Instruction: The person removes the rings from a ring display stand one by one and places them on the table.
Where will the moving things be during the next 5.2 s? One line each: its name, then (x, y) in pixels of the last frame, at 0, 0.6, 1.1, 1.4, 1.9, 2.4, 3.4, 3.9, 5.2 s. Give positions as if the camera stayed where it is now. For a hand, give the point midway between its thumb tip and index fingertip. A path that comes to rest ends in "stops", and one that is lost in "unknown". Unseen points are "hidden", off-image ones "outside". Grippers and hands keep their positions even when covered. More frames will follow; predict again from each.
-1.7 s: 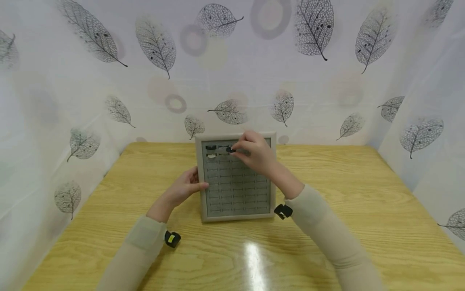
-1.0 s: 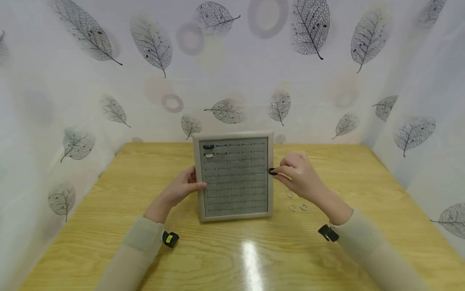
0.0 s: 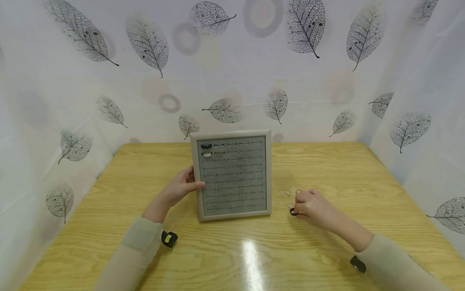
right hand: (295, 216) (296, 223) (298, 225) (298, 225) (293, 213) (275, 191) (232, 157) (219, 155) (220, 156)

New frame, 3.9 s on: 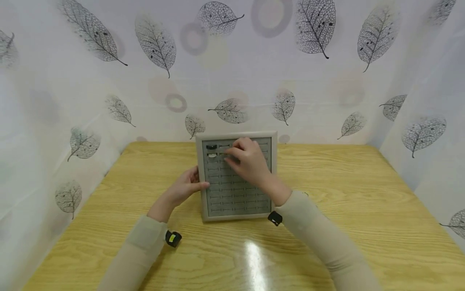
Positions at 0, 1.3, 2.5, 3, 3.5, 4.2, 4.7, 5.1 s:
thin gold ring: (225, 154) (224, 155) (250, 171) (280, 185) (304, 203) (312, 219) (313, 221) (314, 222)
right hand: (225, 156) (225, 157) (250, 173) (282, 188) (304, 207) (314, 225) (315, 227) (316, 228)

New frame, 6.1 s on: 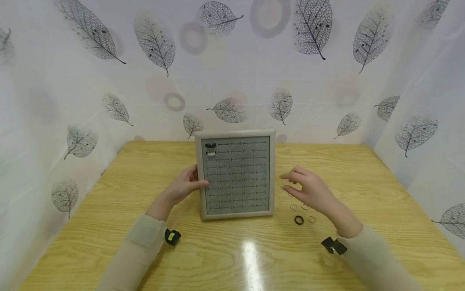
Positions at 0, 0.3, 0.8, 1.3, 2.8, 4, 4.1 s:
dark glossy ring: (211, 145) (211, 145) (211, 145) (210, 146) (210, 147) (272, 192) (275, 194)
right hand: (282, 185) (265, 174) (233, 159) (211, 149) (211, 149) (272, 196) (276, 199)

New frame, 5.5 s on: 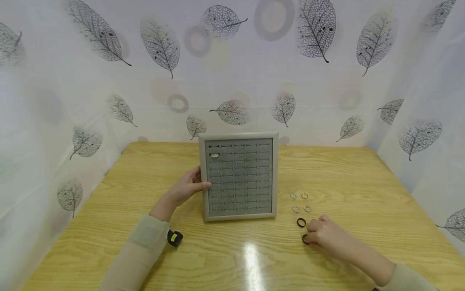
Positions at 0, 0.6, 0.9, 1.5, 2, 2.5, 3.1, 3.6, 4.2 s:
right hand: (308, 248) (308, 246) (299, 229) (271, 200) (249, 184) (228, 167) (214, 158) stops

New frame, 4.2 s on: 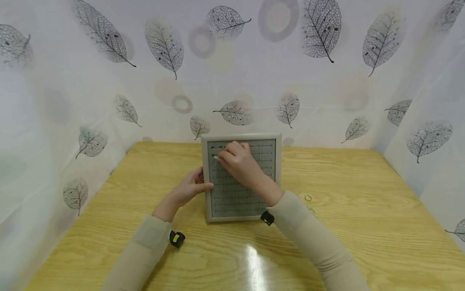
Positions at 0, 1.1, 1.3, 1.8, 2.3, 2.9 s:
wide silver ring: (217, 157) (265, 175) (284, 184) (309, 207) (323, 232) (326, 241)
right hand: (217, 159) (264, 179) (284, 189) (310, 214) (322, 237) (327, 245)

